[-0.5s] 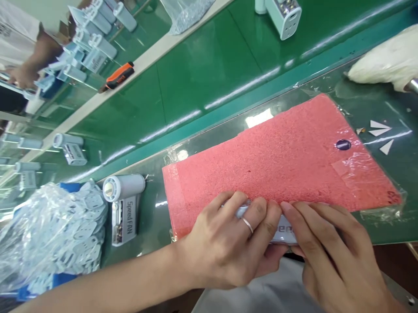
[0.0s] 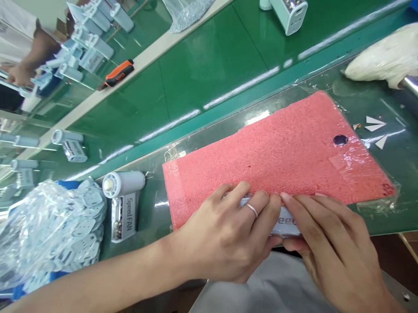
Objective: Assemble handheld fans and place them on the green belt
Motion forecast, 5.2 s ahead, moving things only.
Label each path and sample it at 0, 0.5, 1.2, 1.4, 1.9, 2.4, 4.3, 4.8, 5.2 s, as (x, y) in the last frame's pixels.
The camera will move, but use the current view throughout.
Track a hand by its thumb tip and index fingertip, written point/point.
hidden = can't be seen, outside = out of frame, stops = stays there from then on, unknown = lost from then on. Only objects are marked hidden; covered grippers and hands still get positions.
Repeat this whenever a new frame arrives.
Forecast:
light blue handheld fan: (282, 219) (280, 220) (282, 222) (282, 221) (282, 222) (295, 167) hidden hidden hidden
light blue handheld fan: (71, 145) (71, 145) (71, 145) (71, 145) (71, 145) (71, 145) (46, 136) (61, 100) (264, 167)
left hand: (280, 238)/(277, 200) (293, 255)/(277, 198) (286, 245)/(277, 203) (282, 244)/(275, 202) (272, 238)/(277, 204) (220, 101)/(248, 94) (80, 133)/(75, 127) (86, 109)/(77, 87) (289, 180)/(310, 154)
right hand: (286, 230)/(282, 201) (291, 226)/(283, 202) (292, 229)/(284, 204) (295, 229)/(282, 202) (291, 231)/(284, 203) (304, 200)/(298, 164) unknown

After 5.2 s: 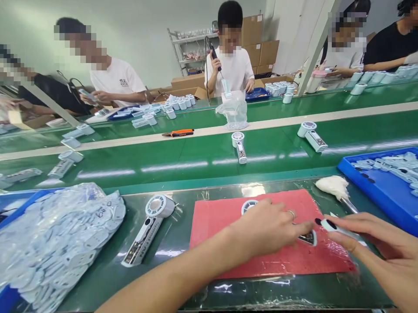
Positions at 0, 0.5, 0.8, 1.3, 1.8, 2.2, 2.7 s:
light blue handheld fan: (278, 223) (274, 222) (270, 220) (270, 221) (281, 251) (278, 251) (273, 253)
small light blue cover plate with black button: hidden (290, 222) (285, 222) (283, 223) (281, 259) (281, 256) (279, 255)
left hand: (293, 236)/(304, 221) (268, 230)/(272, 210) (268, 231)/(272, 213) (268, 229)/(269, 215) (283, 266)/(279, 227) (281, 260)/(277, 236) (280, 258)/(279, 233)

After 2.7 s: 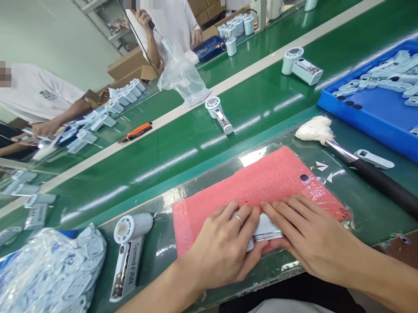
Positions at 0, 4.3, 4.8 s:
small light blue cover plate with black button: hidden (243, 218) (310, 216)
right hand: (273, 237)/(261, 209) (249, 227)/(246, 216) (316, 229)/(315, 216)

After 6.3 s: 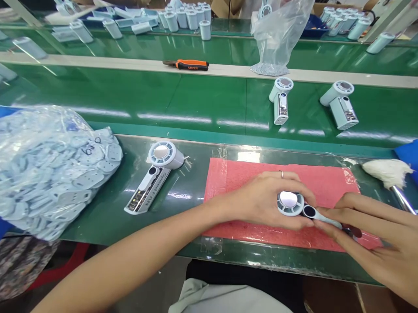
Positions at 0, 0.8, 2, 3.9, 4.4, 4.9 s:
light blue handheld fan: (308, 211) (339, 241) (347, 245) (297, 88) (270, 91) (255, 93)
small light blue cover plate with black button: (321, 217) (312, 253) (304, 247) hidden hidden hidden
left hand: (311, 223)/(315, 214) (305, 257)/(307, 246) (305, 251)/(307, 223) (286, 100)/(277, 95) unknown
right hand: (331, 216)/(329, 215) (309, 252)/(310, 225) (304, 250)/(298, 221) (303, 222)/(308, 197) (304, 212)/(292, 212) (358, 223)/(348, 219)

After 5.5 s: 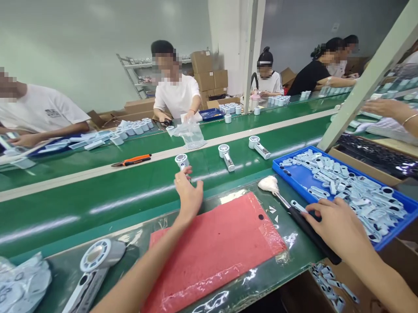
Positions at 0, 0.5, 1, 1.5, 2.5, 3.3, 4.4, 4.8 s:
small light blue cover plate with round hole: (299, 207) (247, 224) (239, 219) (239, 220) (245, 222) (244, 223) (242, 226) (242, 232)
small black round button: hidden hidden hidden (292, 167) (241, 211) (240, 213) stops
left hand: (199, 180)/(193, 168) (251, 224)/(249, 219) (240, 210)/(243, 203) (240, 211)/(244, 205) (240, 210)/(244, 204) (239, 213)/(243, 202) (241, 213)/(246, 208) (242, 215)/(249, 219)
right hand: (303, 209)/(307, 214) (249, 229)/(249, 231) (296, 169)/(298, 172) (287, 167)/(291, 172) (243, 212)/(242, 214) (241, 216)/(241, 217) (241, 212)/(233, 208) (238, 215)/(235, 214)

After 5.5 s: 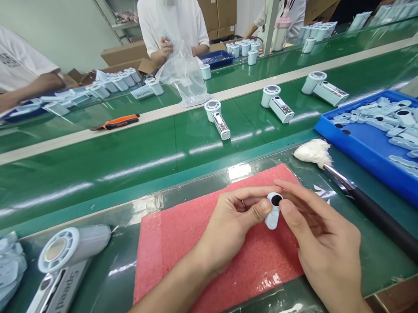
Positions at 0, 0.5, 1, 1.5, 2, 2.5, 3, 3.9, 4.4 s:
small light blue cover plate with round hole: (273, 210) (279, 200) (277, 206) (281, 205) (274, 208) (273, 212) (275, 213) (285, 204) (285, 206)
small black round button: (276, 200) (275, 196) (276, 197) (277, 197) (278, 198) (277, 201) (282, 199) (290, 194) (290, 196)
left hand: (287, 202)/(287, 191) (290, 210)/(282, 203) (285, 219)/(288, 214) (285, 211)/(287, 209) (280, 195)/(285, 204) (287, 199)/(283, 214) (283, 196)/(276, 217) (292, 201)/(296, 222) (292, 201)/(291, 227)
right hand: (283, 203)/(277, 186) (284, 209)/(279, 197) (279, 205)/(276, 202) (282, 205)/(279, 200) (284, 200)/(277, 194) (281, 199)/(271, 201) (273, 204)/(269, 206) (293, 190)/(282, 200) (293, 191)/(284, 205)

